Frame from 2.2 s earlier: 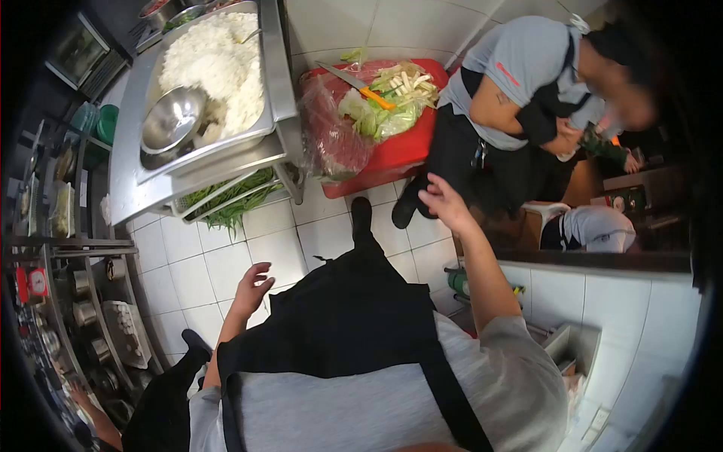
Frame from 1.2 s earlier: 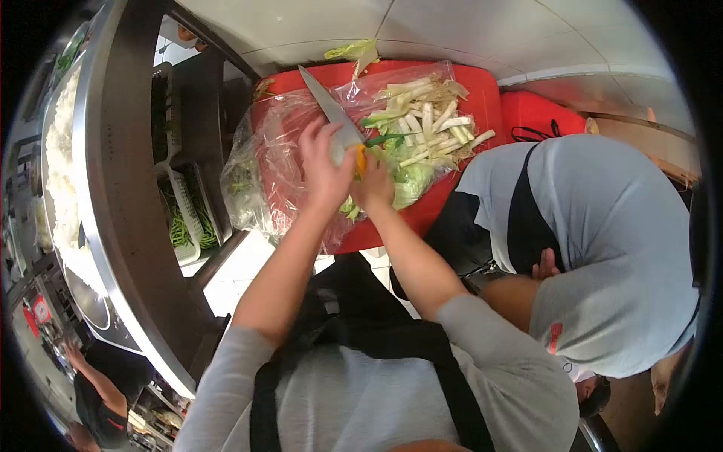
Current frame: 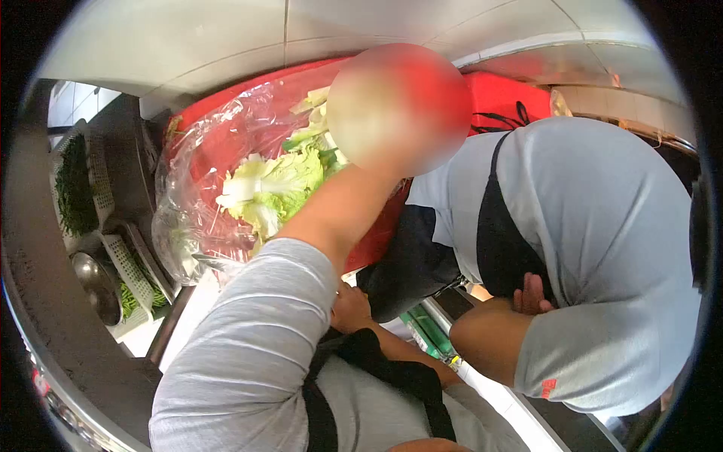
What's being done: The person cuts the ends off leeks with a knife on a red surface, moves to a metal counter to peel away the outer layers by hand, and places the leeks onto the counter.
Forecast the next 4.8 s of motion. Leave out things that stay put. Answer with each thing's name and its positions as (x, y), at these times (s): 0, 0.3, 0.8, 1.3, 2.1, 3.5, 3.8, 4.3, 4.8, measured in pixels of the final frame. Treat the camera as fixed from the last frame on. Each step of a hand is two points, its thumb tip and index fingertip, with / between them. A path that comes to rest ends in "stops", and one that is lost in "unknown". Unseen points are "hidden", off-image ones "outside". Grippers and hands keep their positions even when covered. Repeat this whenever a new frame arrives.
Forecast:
large knife with yellow handle: (245, 271) (225, 257) (276, 294) (323, 315) (373, 216) (186, 242) (270, 94) (229, 212) (220, 290)
clear plastic bag with leeks and lettuce: (265, 175) (265, 175) (265, 175) (265, 175) (265, 175) (247, 189) (246, 201) (238, 215) (237, 224)
left hand: (427, 140)/(434, 126) (418, 142)/(421, 132) (250, 200)/(255, 181) (387, 102)/(384, 85) (294, 219)/(293, 213) (281, 250)/(270, 226) (235, 282)/(227, 261) (254, 262)/(209, 230) (283, 257)/(271, 226)
right hand: (323, 305)/(324, 286) (320, 298)/(318, 278) (330, 317)/(332, 299) (344, 332)/(353, 317) (360, 247)/(377, 242) (288, 242)/(297, 213) (319, 134)/(349, 112) (298, 216)/(296, 190) (297, 272)/(301, 250)

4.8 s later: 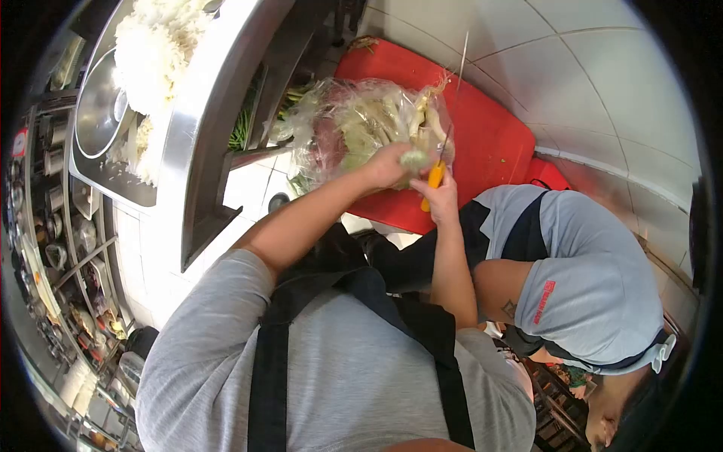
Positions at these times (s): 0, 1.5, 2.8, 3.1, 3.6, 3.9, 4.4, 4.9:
large knife with yellow handle: (447, 136) (417, 127) (274, 310) (243, 353) (216, 367) (204, 373) (188, 411) (193, 428)
clear plastic bag with leeks and lettuce: (364, 133) (348, 148) (271, 301) (263, 376) (226, 395) (222, 416) (195, 447) outside
left hand: (409, 169)/(414, 147) (376, 162)/(383, 162) (281, 323)/(296, 324) (260, 369)/(269, 368) (202, 385)/(209, 380) (207, 396)/(216, 403) (196, 431)/(199, 431) (200, 445)/(202, 445)
right hand: (412, 184)/(425, 173) (374, 167)/(394, 153) (274, 277)/(286, 263) (256, 334)/(266, 328) (207, 359)/(213, 353) (199, 370)/(197, 366) (191, 410)/(188, 406) (196, 428)/(195, 425)

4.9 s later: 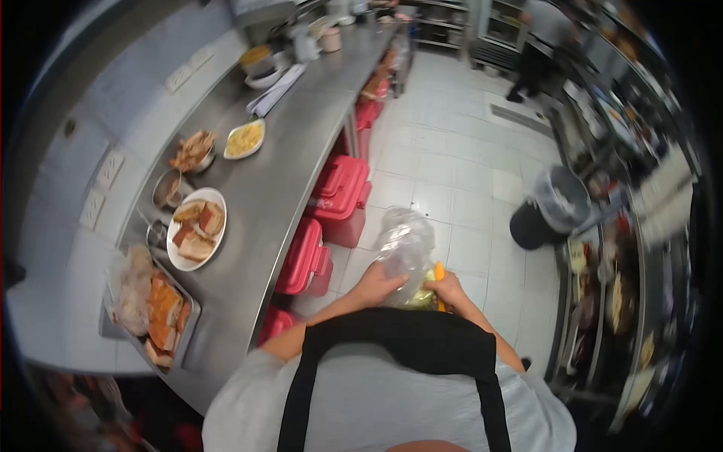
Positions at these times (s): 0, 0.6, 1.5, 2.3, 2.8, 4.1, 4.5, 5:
large knife with yellow handle: (438, 269) (465, 95) outside (379, 5) (362, 14) (374, 2) (377, 10) (379, 12)
clear plastic bag with leeks and lettuce: (407, 258) (446, 107) (359, 13) (361, 39) (358, 45) stops
left hand: (406, 278)/(409, 258) (435, 77)/(434, 62) outside (379, 9)/(373, 3) (373, 27)/(361, 21) (360, 13)/(356, 13) (360, 21)/(354, 18) (357, 23)/(349, 22)
right hand: (423, 285)/(428, 282) (457, 117)/(457, 117) (372, 2)/(374, 1) (386, 8)/(383, 8) (374, 20)/(374, 21) (387, 5)/(386, 7) (390, 10)/(391, 13) (389, 12)/(391, 15)

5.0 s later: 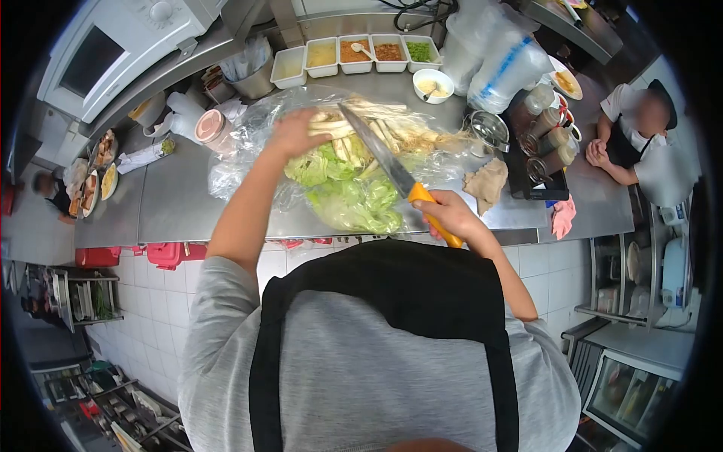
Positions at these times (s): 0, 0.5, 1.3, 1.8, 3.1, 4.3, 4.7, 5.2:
large knife with yellow handle: (393, 169) (402, 171) (396, 181) (411, 158) (367, 120) (385, 140) stops
thick white leek piece: (328, 130) (347, 128) (338, 153) (351, 137) (359, 133) (352, 98) (356, 109) (370, 121)
slim white leek piece: (325, 123) (349, 121) (337, 146) (347, 132) (352, 127) (328, 145) (330, 143) (333, 140)
left hand: (323, 136)/(316, 115) (335, 139)/(342, 117) (324, 168)/(325, 148) (344, 155)/(336, 132) (351, 148)/(347, 132) (326, 158)/(318, 145) (347, 113)/(343, 109) (357, 124)/(354, 123)
right hand: (419, 203)/(423, 213) (427, 209)/(430, 218) (424, 211)/(428, 218) (437, 200)/(435, 167) (390, 158)/(382, 128) (348, 116)/(356, 94) (356, 129)/(363, 121) (363, 128)/(368, 115)

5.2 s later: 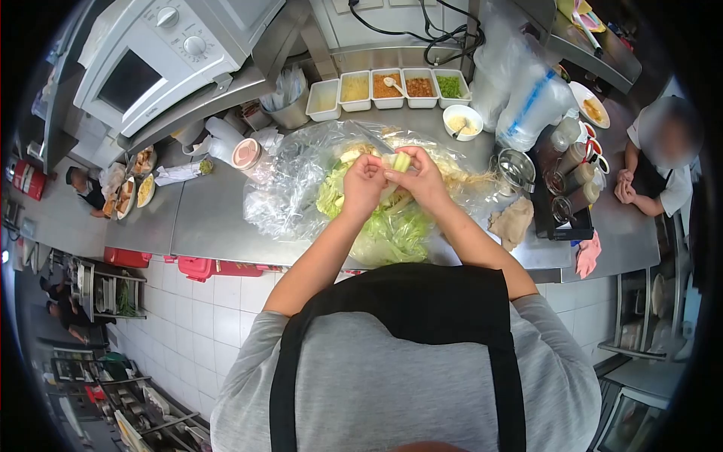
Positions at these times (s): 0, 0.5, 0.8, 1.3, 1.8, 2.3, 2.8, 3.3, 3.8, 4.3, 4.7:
thick white leek piece: (398, 163) (426, 158) (470, 162) (402, 153) (322, 186) (223, 216) stops
slim white leek piece: (361, 183) (364, 182) (364, 182) (384, 151) (303, 178) (226, 228) (230, 222) stops
curved white leek piece: hidden hidden hidden hidden hidden (361, 192) (336, 165) (364, 175) (367, 173) (392, 166) (396, 157)
left hand: (386, 165)/(383, 164) (352, 138)/(346, 140) (300, 123)/(296, 123) (404, 162)/(404, 153) (313, 183)/(320, 176) (221, 207)/(207, 197) (339, 169)/(337, 156) (355, 179)/(354, 170) (362, 180)/(363, 183) (363, 177)/(367, 183) (370, 165)/(368, 172)
right hand: (391, 170)/(396, 157) (445, 152)/(446, 145) (502, 153)/(498, 154) (424, 167)/(430, 168) (355, 188)/(357, 185) (344, 193)/(336, 185) (346, 166)/(345, 165) (366, 177)/(366, 177) (367, 179)/(364, 165) (412, 144)/(415, 135) (422, 147)/(425, 136)

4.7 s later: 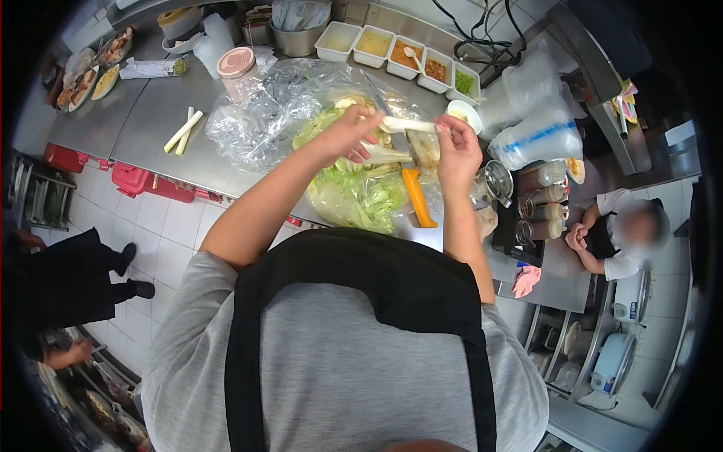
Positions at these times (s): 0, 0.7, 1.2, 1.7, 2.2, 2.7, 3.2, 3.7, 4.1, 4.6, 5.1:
large knife with yellow handle: (404, 153) (404, 153) (404, 153) (404, 153) (404, 153) (404, 153) (404, 153) (404, 153) (403, 149) (448, 177) (454, 172)
curved white leek piece: (409, 124) (418, 169) (389, 141) (382, 146) (304, 149) (339, 137) (259, 86) (175, 122) (170, 128) stops
white leek piece with root end: hidden hidden hidden hidden hidden hidden hidden (348, 101) (348, 101) (350, 102) (371, 92)
left hand: (381, 121)/(372, 127) (342, 94)/(337, 90) (383, 162)/(382, 147) (357, 161)/(363, 158) (277, 152)/(283, 153) (301, 148)/(313, 130) (234, 112)/(232, 99) (170, 134)/(164, 135) (374, 135)/(385, 116) (338, 96)/(345, 87) (368, 105)/(357, 87)
right hand: (439, 127)/(445, 118) (432, 188)/(433, 185) (393, 161)/(393, 160) (391, 163)/(391, 157) (435, 147)/(435, 145) (348, 155)/(352, 133) (362, 143)/(376, 123) (404, 164)/(409, 151) (415, 196)/(425, 179) (456, 220)/(461, 202) (465, 213)/(466, 196)

